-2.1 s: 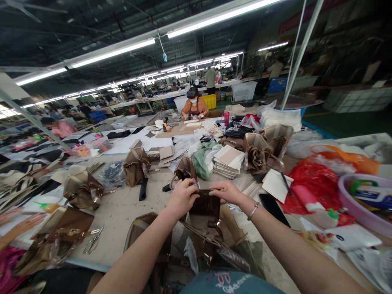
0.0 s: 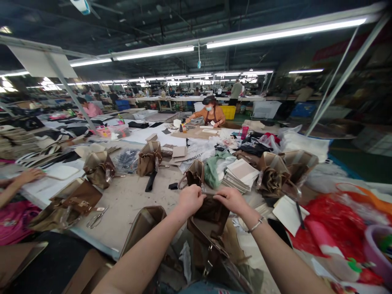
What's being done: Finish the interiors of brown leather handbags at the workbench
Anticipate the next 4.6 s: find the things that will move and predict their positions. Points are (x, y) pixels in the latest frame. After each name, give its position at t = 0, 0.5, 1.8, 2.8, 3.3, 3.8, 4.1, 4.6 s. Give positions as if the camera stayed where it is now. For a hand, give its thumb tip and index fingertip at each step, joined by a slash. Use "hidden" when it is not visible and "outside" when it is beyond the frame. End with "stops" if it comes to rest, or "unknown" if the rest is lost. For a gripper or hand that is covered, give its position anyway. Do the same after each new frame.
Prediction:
left hand: (205, 196)/(199, 199) (204, 210)/(201, 200) (208, 195)/(205, 196) (208, 195)/(205, 196) (208, 203)/(204, 190) (192, 201)/(201, 188) (205, 200)/(207, 190) (208, 196)/(208, 195)
right hand: (215, 197)/(216, 199) (221, 200)/(227, 208) (223, 208)/(224, 209) (214, 204)/(224, 207) (211, 197)/(215, 200) (212, 199)/(217, 202) stops

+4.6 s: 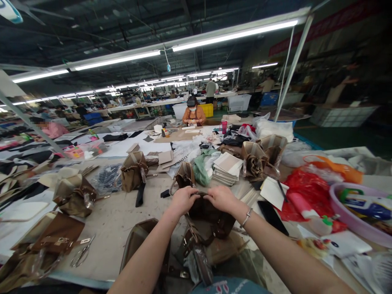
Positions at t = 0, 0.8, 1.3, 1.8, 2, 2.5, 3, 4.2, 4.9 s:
right hand: (205, 197)/(210, 198) (206, 202)/(209, 202) (207, 200)/(210, 202) (209, 204)/(210, 199) (205, 201)/(205, 195) (204, 194)/(203, 195) stops

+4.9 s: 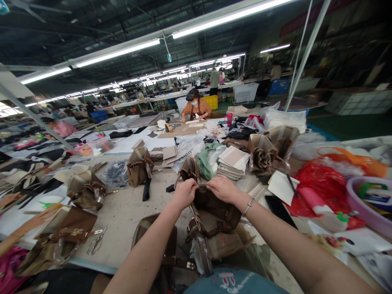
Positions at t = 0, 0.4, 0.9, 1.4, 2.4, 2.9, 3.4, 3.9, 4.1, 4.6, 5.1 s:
brown leather handbag: (213, 212) (212, 212) (211, 212) (212, 211) (210, 212) (211, 212) (216, 229) (215, 234) (217, 236) (211, 224) (210, 221)
left hand: (196, 187)/(197, 188) (197, 188)/(198, 190) (196, 191)/(197, 188) (197, 189)/(198, 190) (192, 191)/(194, 190) (193, 195)/(189, 198) (207, 211)/(207, 213) (207, 216)/(206, 218) (206, 215)/(203, 221) (198, 203)/(194, 206) (198, 195)/(196, 199)
right hand: (207, 188)/(207, 188) (204, 190)/(202, 187) (203, 187)/(203, 188) (203, 188)/(204, 189) (200, 188)/(202, 189) (202, 186)/(203, 188) (214, 194)/(216, 199) (213, 199)/(213, 201) (215, 204)/(210, 202) (210, 194)/(208, 193) (207, 193)/(205, 183)

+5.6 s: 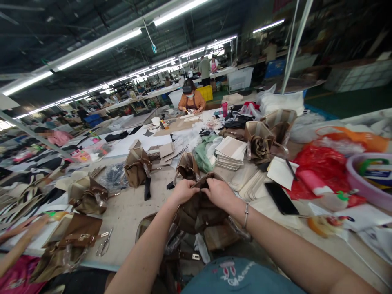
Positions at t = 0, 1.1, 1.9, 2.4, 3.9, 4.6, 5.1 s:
brown leather handbag: (201, 210) (202, 205) (207, 204) (209, 203) (209, 202) (209, 202) (213, 201)
left hand: (198, 190)/(197, 193) (199, 188)/(200, 189) (200, 183)/(200, 179) (196, 179)/(195, 184) (191, 180)/(191, 184) (191, 180)/(193, 183) (196, 180)/(195, 182)

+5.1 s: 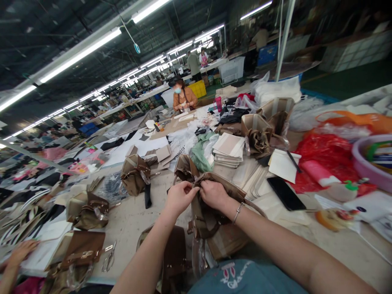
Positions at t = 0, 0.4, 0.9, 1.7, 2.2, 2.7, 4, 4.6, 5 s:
right hand: (201, 188)/(202, 188) (202, 187)/(200, 181) (200, 183)/(199, 182) (195, 184)/(193, 184) (195, 183)/(193, 183) (199, 182)/(195, 182) (195, 185)/(196, 189) (193, 190)/(195, 193) (192, 189)/(195, 194)

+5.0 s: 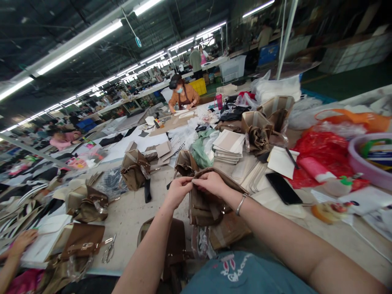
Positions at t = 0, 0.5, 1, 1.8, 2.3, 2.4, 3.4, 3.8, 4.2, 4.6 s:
left hand: (194, 185)/(196, 179) (194, 183)/(196, 182) (193, 181)/(195, 180) (196, 178)/(198, 179) (195, 177)/(197, 179) (195, 176)/(197, 178) (198, 180)/(198, 177) (199, 181)/(199, 177) (198, 179)/(198, 177) (196, 178)/(197, 179)
right hand: (193, 182)/(196, 186) (198, 181)/(196, 183) (198, 181)/(198, 181) (200, 178)/(200, 180) (201, 177)/(201, 180) (200, 178)/(201, 181) (203, 177)/(199, 177) (202, 175)/(203, 178) (201, 175)/(202, 176) (204, 174)/(197, 166)

